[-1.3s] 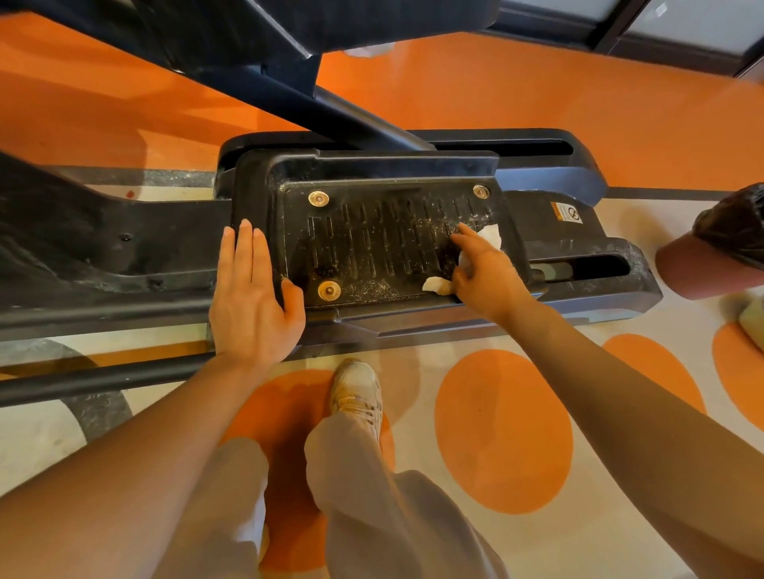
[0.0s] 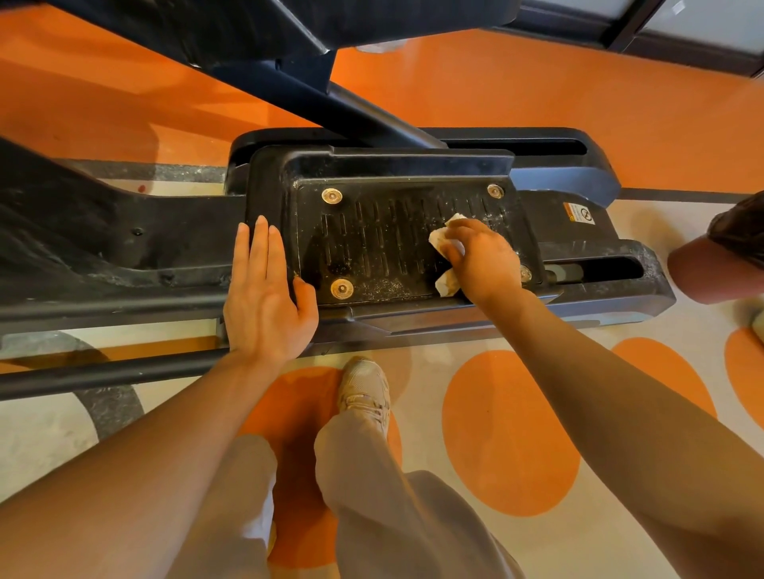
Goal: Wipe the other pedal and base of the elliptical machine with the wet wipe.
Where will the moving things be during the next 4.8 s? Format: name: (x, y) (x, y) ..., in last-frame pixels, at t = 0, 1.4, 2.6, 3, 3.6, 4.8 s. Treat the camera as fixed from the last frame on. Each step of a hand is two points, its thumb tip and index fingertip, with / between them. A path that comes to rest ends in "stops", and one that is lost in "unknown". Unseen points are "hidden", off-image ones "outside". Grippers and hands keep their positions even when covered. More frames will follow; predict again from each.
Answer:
white wet wipe: (448, 248) (450, 226) (462, 234) (458, 219) (467, 234) (479, 233)
left hand: (298, 275)/(271, 230) (299, 276)/(272, 232) (298, 277)/(271, 233) (300, 277)/(271, 232) (315, 277)/(291, 240) (405, 244)/(399, 203)
right hand: (451, 241)/(449, 226) (427, 251)/(431, 221) (462, 271)/(455, 222) (455, 250)/(461, 205) (478, 263)/(470, 216) (482, 259)/(487, 212)

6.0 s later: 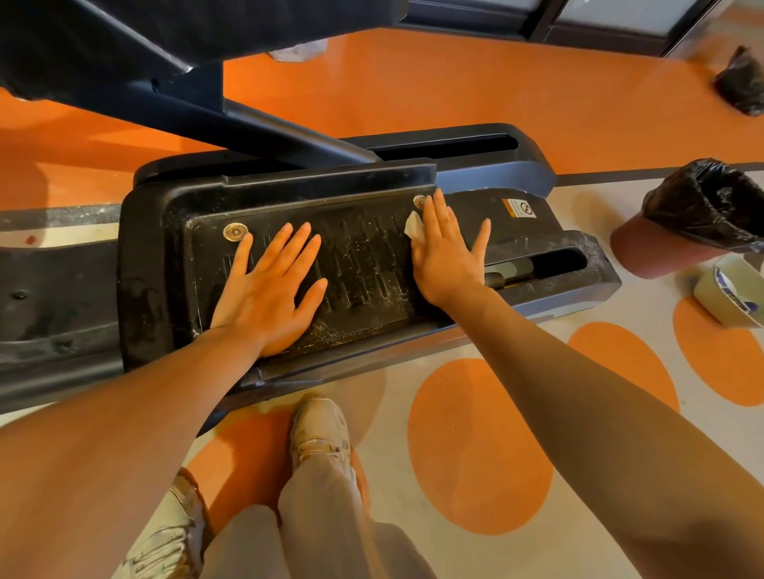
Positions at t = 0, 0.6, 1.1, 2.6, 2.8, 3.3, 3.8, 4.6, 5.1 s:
white wet wipe: (415, 226) (424, 239) (420, 221) (437, 232) (423, 204) (417, 192) (435, 235) (398, 279) (388, 287)
left hand: (322, 279)/(314, 231) (322, 278)/(314, 231) (322, 278)/(313, 232) (323, 278)/(313, 234) (323, 279)/(313, 234) (323, 278)/(313, 233) (323, 279)/(313, 233) (288, 282)/(288, 235) (279, 294)/(276, 244)
right hand: (417, 233)/(428, 196) (410, 274)/(415, 252) (391, 253)/(414, 221) (431, 260)/(445, 226) (409, 230)/(434, 197) (399, 206)/(435, 183) (420, 259)/(444, 223) (417, 301)/(392, 256) (406, 295)/(377, 286)

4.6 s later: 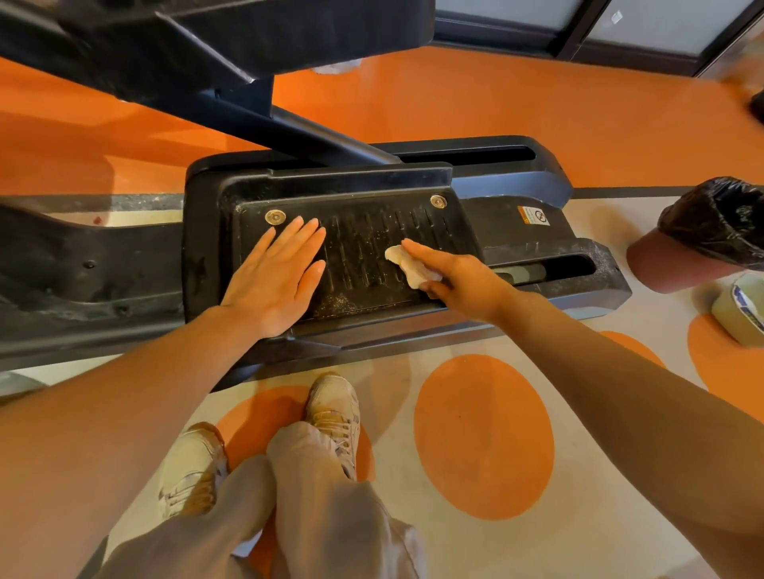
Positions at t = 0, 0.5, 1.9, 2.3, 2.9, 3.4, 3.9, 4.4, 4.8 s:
white wet wipe: (412, 265) (402, 272) (320, 310) (348, 307) (362, 305) (398, 290) (413, 283) (467, 325) (535, 364)
left hand: (318, 259)/(320, 221) (312, 265)/(310, 227) (285, 268)/(289, 231) (285, 269)/(288, 231) (283, 266)/(286, 229) (283, 270)/(288, 232) (305, 294)/(307, 249) (360, 317)/(365, 266) (429, 346)/(427, 300)
right hand: (427, 285)/(408, 245) (418, 280)/(393, 271) (327, 310)/(285, 294) (354, 303)/(310, 292) (375, 298)/(323, 290) (418, 284)/(360, 274) (435, 291)/(394, 262) (475, 331)/(459, 299) (542, 372)/(527, 335)

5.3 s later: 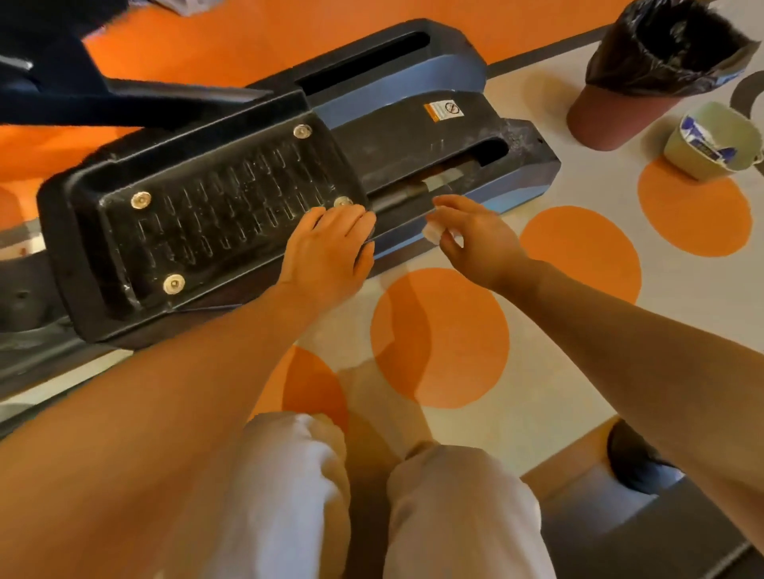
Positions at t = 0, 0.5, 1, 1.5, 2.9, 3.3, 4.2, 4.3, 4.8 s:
white wet wipe: (436, 233) (439, 195) (470, 154) (447, 151) (379, 184) (373, 180) hidden hidden hidden
left hand: (365, 246)/(361, 223) (379, 196)/(374, 182) (390, 162)/(373, 157) (396, 160)/(380, 149) (357, 148)/(341, 127) stops
right hand: (436, 239)/(426, 221) (443, 201)/(431, 179) (481, 158)/(461, 138) (453, 154)/(433, 133) (383, 191)/(365, 168) (372, 176)/(370, 142) (350, 193)/(345, 183) (365, 181)/(365, 175) (350, 197)/(346, 172)

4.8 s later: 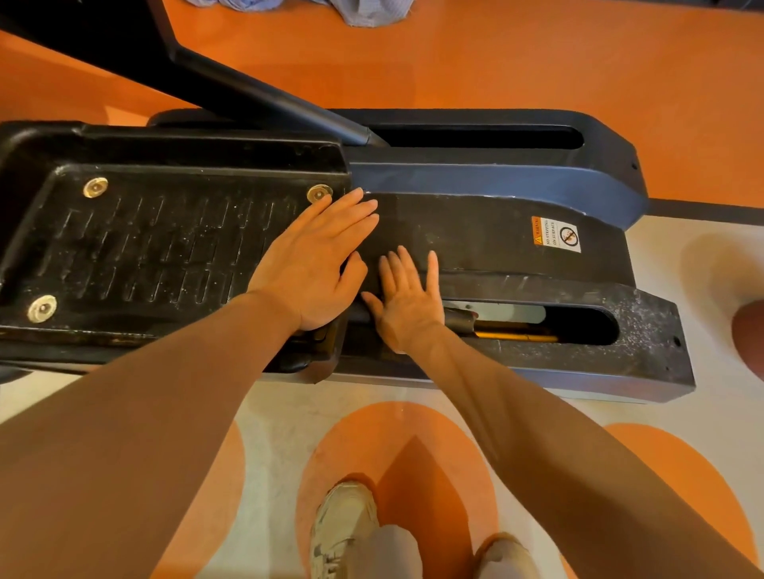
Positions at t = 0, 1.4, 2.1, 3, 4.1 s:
right hand: (366, 289)/(383, 254) (493, 296)/(525, 256) (534, 291)/(570, 255) (512, 292)/(539, 255) (611, 343)/(628, 313)

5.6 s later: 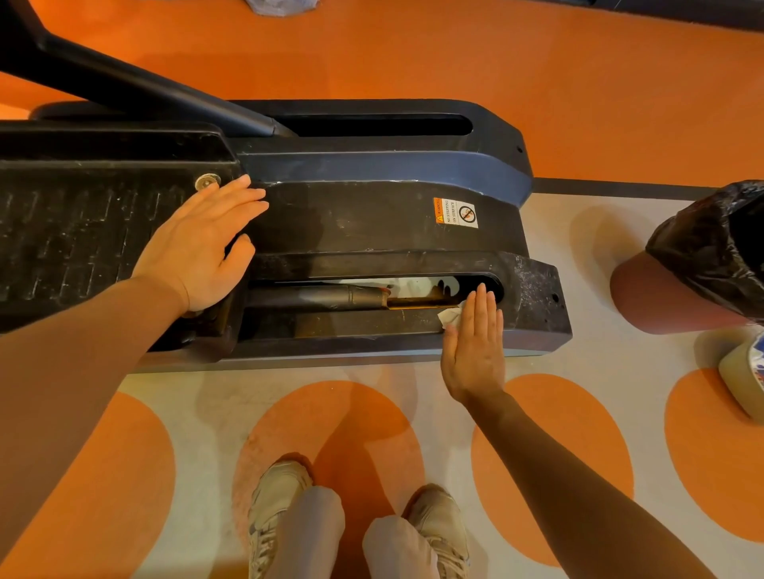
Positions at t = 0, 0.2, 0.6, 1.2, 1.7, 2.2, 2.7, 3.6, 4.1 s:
white wet wipe: (451, 316) (427, 318) (411, 323) (335, 327) (347, 330) (317, 339) (311, 337) (347, 324) (457, 317)
right hand: (453, 321)/(474, 291) (428, 319)/(449, 293) (415, 328)/(420, 295) (342, 330)/(348, 287) (354, 332)/(362, 292) (333, 354)/(320, 307) (326, 341)/(313, 296) (351, 318)/(354, 285) (460, 316)/(471, 290)

